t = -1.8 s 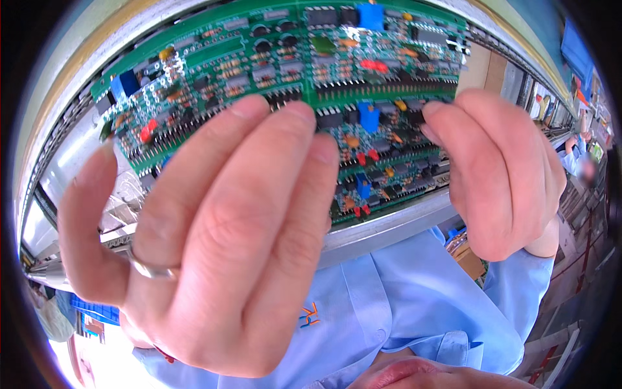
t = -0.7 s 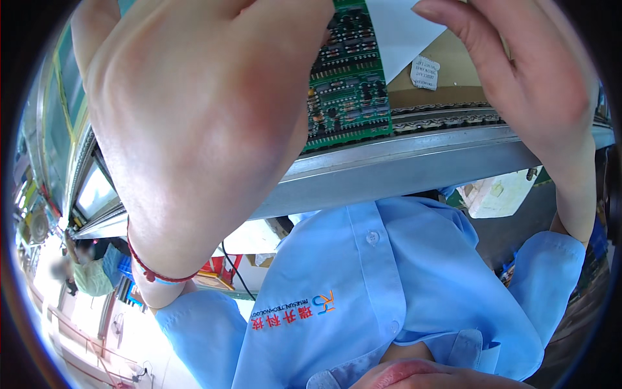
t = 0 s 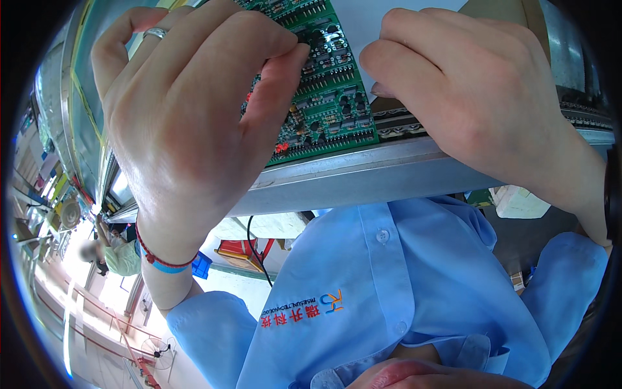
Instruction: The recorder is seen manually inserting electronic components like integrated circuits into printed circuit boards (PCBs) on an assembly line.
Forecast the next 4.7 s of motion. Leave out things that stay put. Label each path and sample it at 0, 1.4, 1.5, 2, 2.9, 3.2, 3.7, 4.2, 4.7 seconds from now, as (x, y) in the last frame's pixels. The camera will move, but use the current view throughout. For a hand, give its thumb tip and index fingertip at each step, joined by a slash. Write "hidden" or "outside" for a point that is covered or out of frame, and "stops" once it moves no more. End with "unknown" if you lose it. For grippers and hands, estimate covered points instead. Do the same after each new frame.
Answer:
black DIP integrated circuit chip: (302, 41) (267, 46) (266, 44) hidden hidden (264, 42) (266, 37) (267, 39) (268, 41)
left hand: (276, 59)/(277, 52) (268, 57)/(270, 47) (270, 57)/(273, 44) (257, 61)/(264, 44) (270, 47)/(282, 27) (265, 54)/(268, 34) (256, 57)/(258, 35) (258, 54)/(264, 36) (254, 59)/(257, 42)
right hand: (283, 19)/outside (378, 58)/(365, 17) (371, 54)/(357, 15) (364, 65)/(354, 29) (354, 78)/(352, 51) (359, 102)/(380, 79) (364, 116)/(385, 88) (358, 119)/(377, 83) (356, 123)/(378, 90)

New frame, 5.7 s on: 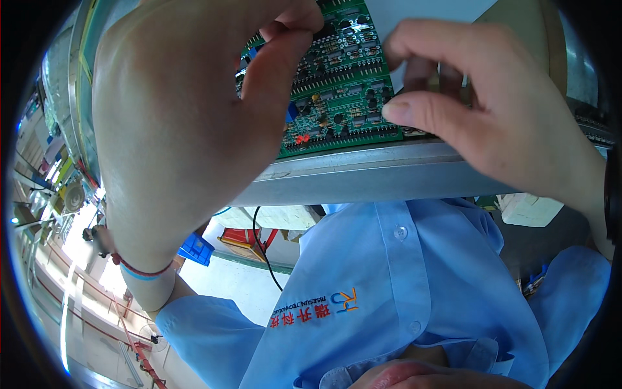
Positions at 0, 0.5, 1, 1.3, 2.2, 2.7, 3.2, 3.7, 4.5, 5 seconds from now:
black DIP integrated circuit chip: hidden hidden hidden (283, 7) hidden hidden hidden (358, 98) (492, 322) (454, 286)
left hand: (292, 42)/(308, 23) (308, 55)/(312, 42) (324, 44)/(329, 30) (260, 15)/(246, 8) outside unknown
right hand: (392, 99)/(401, 78) (365, 31)/(379, 54) (391, 83)/(387, 72) (377, 67)/(369, 53) unknown

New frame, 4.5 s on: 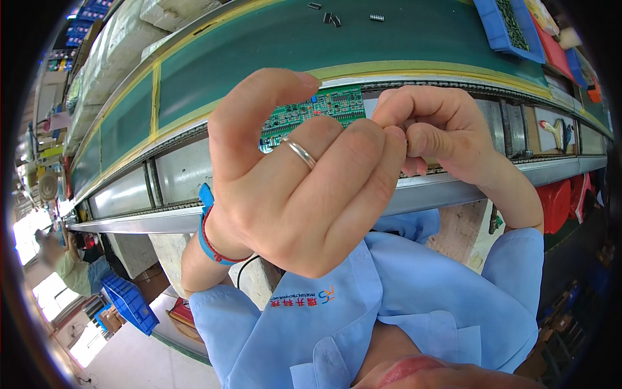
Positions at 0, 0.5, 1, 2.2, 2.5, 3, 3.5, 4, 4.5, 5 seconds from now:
black DIP integrated circuit chip: (405, 136) (394, 146) (390, 135) (386, 133) (385, 132) (381, 138) (404, 60) (412, 27) stops
black DIP integrated circuit chip: (314, 6) (314, 6) (314, 6) (314, 6) (314, 6) (314, 6) (314, 6) (314, 6) (306, 13) (317, 77)
left hand: (376, 143)/(393, 133) (377, 158)/(379, 114) (386, 169)/(367, 148) (384, 157)/(366, 124) (377, 152)/(359, 111) (372, 158)/(356, 130) (341, 165)/(346, 133) (283, 28)/(287, 9) (295, 18)/(298, 4) (313, 89)/(311, 79)
right hand: (415, 138)/(370, 135) (410, 143)/(362, 125) (408, 164)/(376, 117) (391, 167)/(375, 110) (390, 162)/(376, 106) (384, 162)/(368, 112) (365, 149)/(345, 136) (419, 23)/(412, 9) (313, 13)/(319, 6) (330, 76)/(313, 56)

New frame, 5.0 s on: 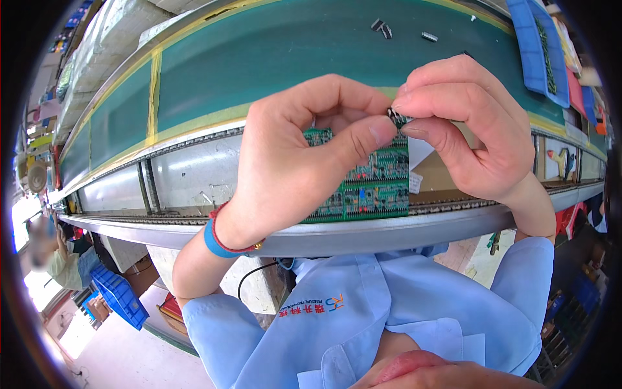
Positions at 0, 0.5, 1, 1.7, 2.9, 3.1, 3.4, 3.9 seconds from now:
black DIP integrated circuit chip: (397, 118) (449, 223) (437, 244) (428, 222) (408, 128) (391, 81) (378, 77) (375, 80)
left hand: (388, 130)/(380, 111) (399, 202)/(416, 206) (387, 235)/(400, 234) (402, 229)/(400, 216) (399, 116)/(390, 139) (371, 79)/(373, 94) (354, 103)/(373, 85) (357, 109)/(374, 86)
right hand: (408, 117)/(405, 96) (441, 215)/(447, 199) (427, 244)/(435, 225) (430, 234)/(437, 159) (411, 125)/(414, 104) (395, 92)/(401, 73) (388, 87)/(394, 75) (412, 112)/(387, 79)

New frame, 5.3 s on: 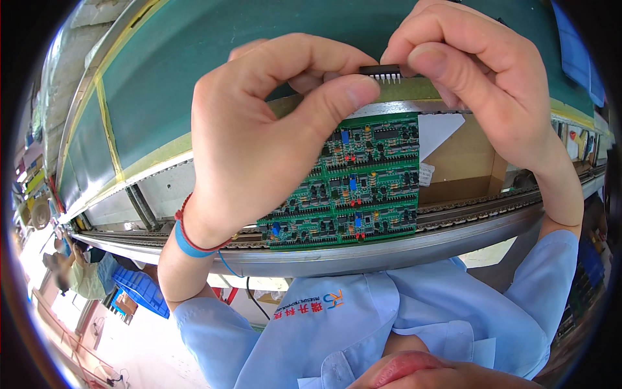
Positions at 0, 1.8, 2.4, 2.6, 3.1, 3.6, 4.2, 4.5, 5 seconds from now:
black DIP integrated circuit chip: (382, 73) (405, 251) (410, 270) (411, 271) (408, 269) (422, 269) (428, 286) (439, 260) (424, 266)
left hand: (357, 92)/(349, 63) (363, 242)/(390, 248) (383, 268)/(400, 261) (386, 271)/(401, 267) (381, 255)/(400, 265) (377, 274)/(378, 246) (389, 265)/(412, 292) (400, 260)/(401, 267) (395, 245)/(389, 255)
right hand: (402, 76)/(401, 64) (418, 257)/(423, 244) (427, 283)/(431, 266) (425, 280)/(431, 262) (419, 279)/(429, 265) (431, 272)/(437, 273) (433, 296)/(428, 268) (437, 259)/(453, 233) (443, 251)/(451, 312)

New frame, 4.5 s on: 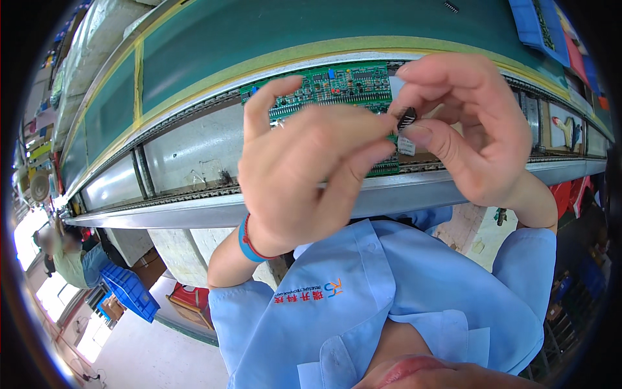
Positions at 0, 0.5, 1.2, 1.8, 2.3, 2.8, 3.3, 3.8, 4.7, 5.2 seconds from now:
black DIP integrated circuit chip: (406, 120) (394, 126) (389, 107) (396, 89) (371, 155) (360, 147) (356, 143) (355, 144) (357, 143) (363, 144)
left hand: (376, 141)/(372, 120) (372, 133)/(363, 121) (373, 122)/(372, 87) (358, 87)/(358, 80) (351, 176)/(342, 134) (357, 213)/(354, 197) (354, 215)/(354, 203) (355, 215)/(353, 203) (345, 211)/(348, 205) (288, 184)/(288, 161)
right hand: (409, 130)/(400, 71) (411, 122)/(404, 81) (405, 120)/(389, 49) (405, 108)/(397, 85) (402, 149)/(396, 136) (391, 154)/(389, 142) (395, 157)/(392, 142) (405, 160)/(389, 138) (403, 160)/(390, 144) (464, 117)/(442, 89)

